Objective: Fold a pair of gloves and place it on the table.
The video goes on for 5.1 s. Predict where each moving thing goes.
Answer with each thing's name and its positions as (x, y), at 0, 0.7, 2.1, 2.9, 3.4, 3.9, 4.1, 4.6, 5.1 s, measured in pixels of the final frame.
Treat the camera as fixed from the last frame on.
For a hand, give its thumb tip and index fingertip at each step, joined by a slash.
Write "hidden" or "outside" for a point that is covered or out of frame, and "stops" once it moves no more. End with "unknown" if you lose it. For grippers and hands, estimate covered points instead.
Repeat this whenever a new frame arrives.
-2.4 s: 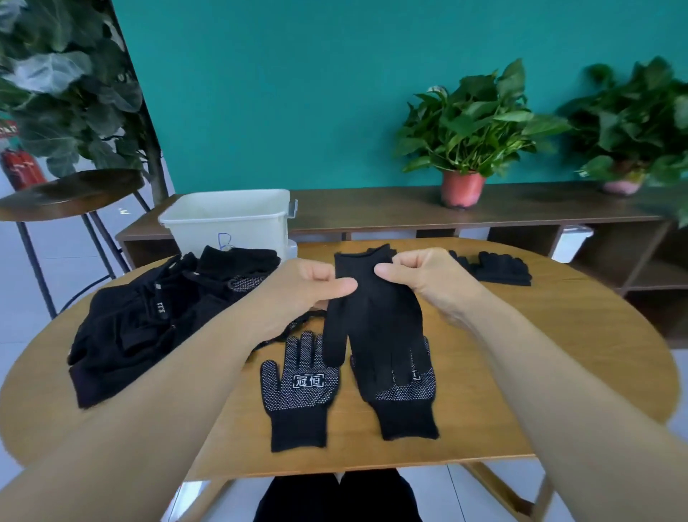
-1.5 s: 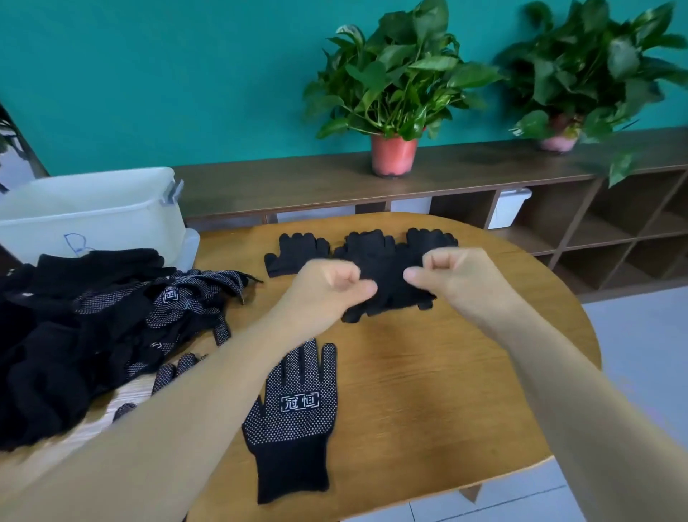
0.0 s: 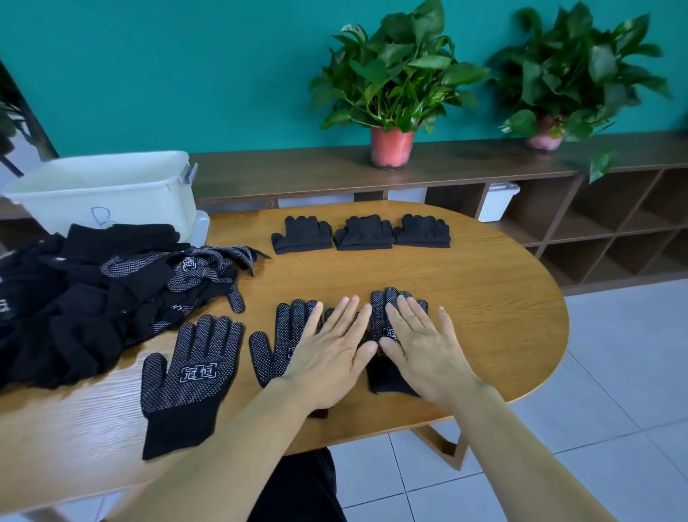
black dotted work glove: hidden hidden (106, 236) (123, 277) (176, 314) (321, 324) (364, 294) (403, 251) (401, 277)
left hand: (374, 339)/(367, 298) (195, 330)/(205, 304) (86, 220)/(99, 226) (94, 228)/(79, 259) (194, 267)/(173, 280) (292, 279)/(303, 285) (341, 259)/(349, 265) (384, 224)/(390, 224) (382, 259)/(386, 258)
right hand: (383, 336)/(388, 297) (252, 309)/(256, 281) (115, 211)/(123, 220) (142, 232)/(166, 247) (158, 246)/(175, 275) (327, 271)/(355, 297) (367, 258)/(394, 284) (409, 222)/(429, 234) (410, 262)/(438, 274)

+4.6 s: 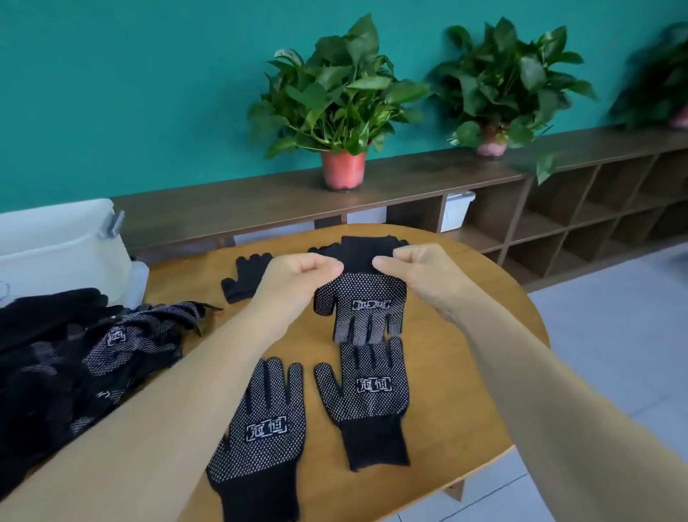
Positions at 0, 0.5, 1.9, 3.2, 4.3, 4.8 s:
black dotted work glove: (365, 293) (367, 321) (365, 393) (371, 390) (370, 382) (374, 374)
left hand: (340, 265)/(346, 263) (344, 302)/(349, 300) (329, 433)/(338, 427) (370, 392)/(362, 348) (373, 473)/(371, 426) (378, 449)/(371, 403)
right hand: (368, 259)/(391, 272) (376, 302)/(407, 314) (399, 416)/(377, 417) (372, 387)/(377, 340) (386, 425)/(393, 381) (399, 422)/(385, 394)

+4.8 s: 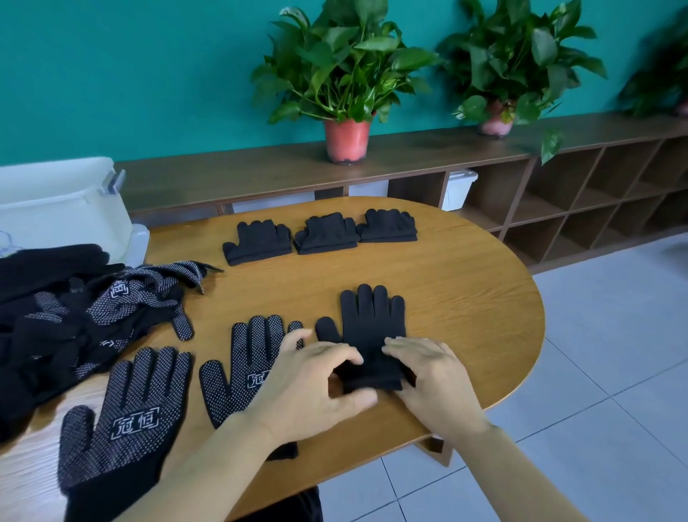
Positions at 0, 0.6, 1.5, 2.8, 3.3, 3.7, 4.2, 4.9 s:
black dotted work glove: hidden (371, 323) (363, 281) (330, 280) stops
black dotted work glove: (372, 336) (372, 309) (365, 273) (330, 277) stops
black dotted work glove: (163, 278) (163, 278) (163, 278) (163, 278) (163, 278) (144, 295) (103, 303) (133, 280)
left hand: (375, 394)/(369, 355) (350, 302)/(340, 282) (364, 311)/(360, 279) (36, 388)/(47, 355) (90, 306)/(86, 276) (97, 294)/(96, 283) (35, 330)/(37, 319) (70, 282)/(47, 274)
right hand: (395, 374)/(383, 351) (393, 305)/(395, 298) (374, 297)/(367, 276) (151, 333)/(164, 317) (149, 272)/(135, 264) (117, 269)/(119, 272) (92, 289)/(109, 303) (69, 243)/(68, 244)

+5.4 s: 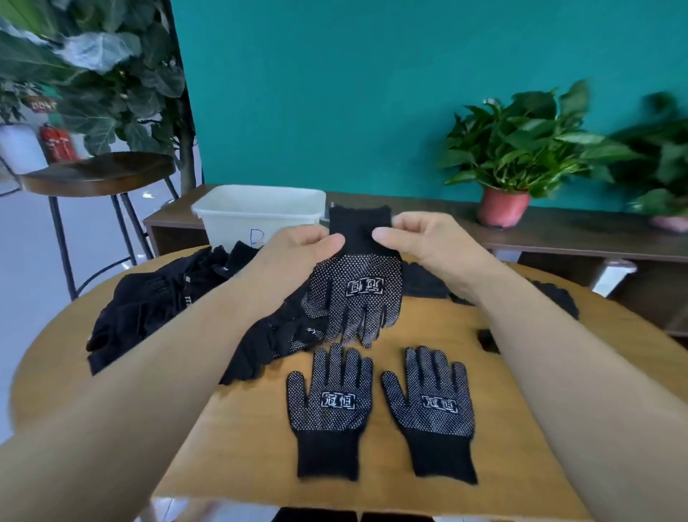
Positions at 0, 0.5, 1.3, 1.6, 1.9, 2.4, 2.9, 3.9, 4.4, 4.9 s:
black dotted work glove: (358, 280) (415, 352) (445, 328) (440, 298) (438, 331) (434, 390) (434, 393) (437, 411) (435, 401) (443, 406)
left hand: (344, 237)/(336, 263) (401, 306)/(400, 322) (446, 293)/(432, 313) (436, 270)/(431, 287) (429, 308)/(425, 322) (427, 430)/(424, 420) (421, 434)/(418, 431) (380, 409)/(410, 414) (435, 414)/(428, 364) (450, 453)/(430, 393)
right hand: (375, 244)/(386, 256) (436, 315)/(431, 326) (457, 296)/(466, 303) (455, 273)/(457, 280) (455, 314)/(453, 333) (457, 431)/(451, 428) (459, 461)/(445, 428) (493, 423)/(460, 397) (442, 394)/(447, 360) (457, 430)/(458, 384)

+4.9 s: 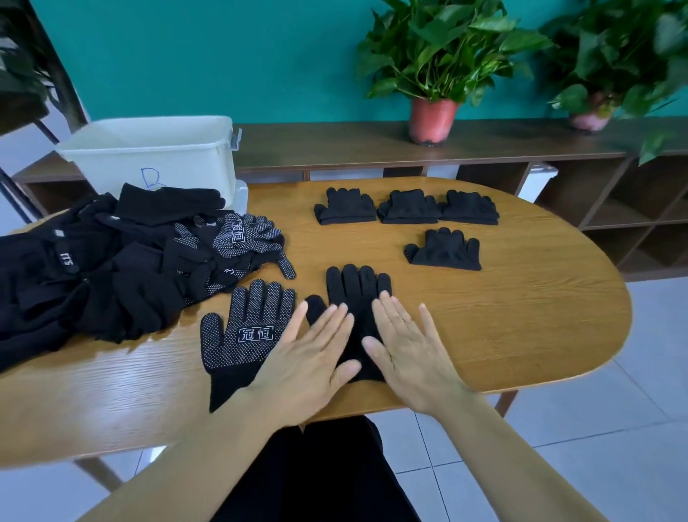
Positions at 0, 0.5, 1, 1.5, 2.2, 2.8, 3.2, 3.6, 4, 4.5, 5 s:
black dotted work glove: hidden hidden (363, 362) (363, 309) (359, 304) (361, 301) (361, 297) (412, 266) (470, 204) (446, 247) (451, 239)
black dotted work glove: (358, 317) (357, 322) (362, 319) (363, 298) (359, 294) (361, 291) (361, 288) (411, 268) (469, 205) (446, 241) (451, 234)
left hand: (361, 358)/(349, 309) (356, 381)/(353, 370) (350, 376)/(348, 353) (341, 310)/(336, 292) (353, 318)/(353, 272) (351, 316)/(341, 303) (350, 313)/(338, 290) (374, 278)/(380, 258) (454, 193)/(454, 181) (411, 269)/(433, 243) (430, 253)/(433, 228)
right hand: (369, 337)/(375, 296) (381, 353)/(386, 327) (379, 366)/(377, 335) (383, 312)/(388, 320) (363, 318)/(367, 284) (359, 324)/(369, 293) (383, 323)/(376, 300) (434, 285)/(421, 263) (480, 208)/(467, 195) (474, 274)/(460, 242) (462, 258)/(465, 228)

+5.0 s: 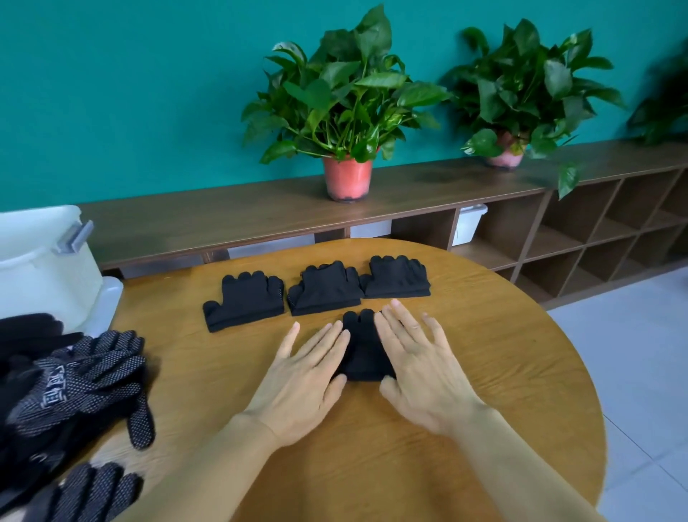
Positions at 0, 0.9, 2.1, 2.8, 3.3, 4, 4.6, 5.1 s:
black dotted work glove: (364, 351) (396, 310) (407, 306) stops
black dotted work glove: (364, 342) (396, 304) (406, 301) stops
black dotted work glove: (86, 497) hidden outside (190, 494) (278, 458) (304, 421) stops
black dotted work glove: (65, 385) (65, 385) (65, 385) (65, 385) (65, 385) (65, 385) (65, 385) (1, 391)
left hand: (343, 369)/(346, 326) (373, 337)/(380, 320) outside outside outside/(242, 474) outside/(40, 480) (12, 399)/(7, 373) outside
right hand: (386, 366)/(387, 318) (425, 340)/(404, 309) (205, 519)/(188, 459) outside/(155, 498) outside/(264, 442) (168, 489)/(165, 442) outside/(22, 345) outside

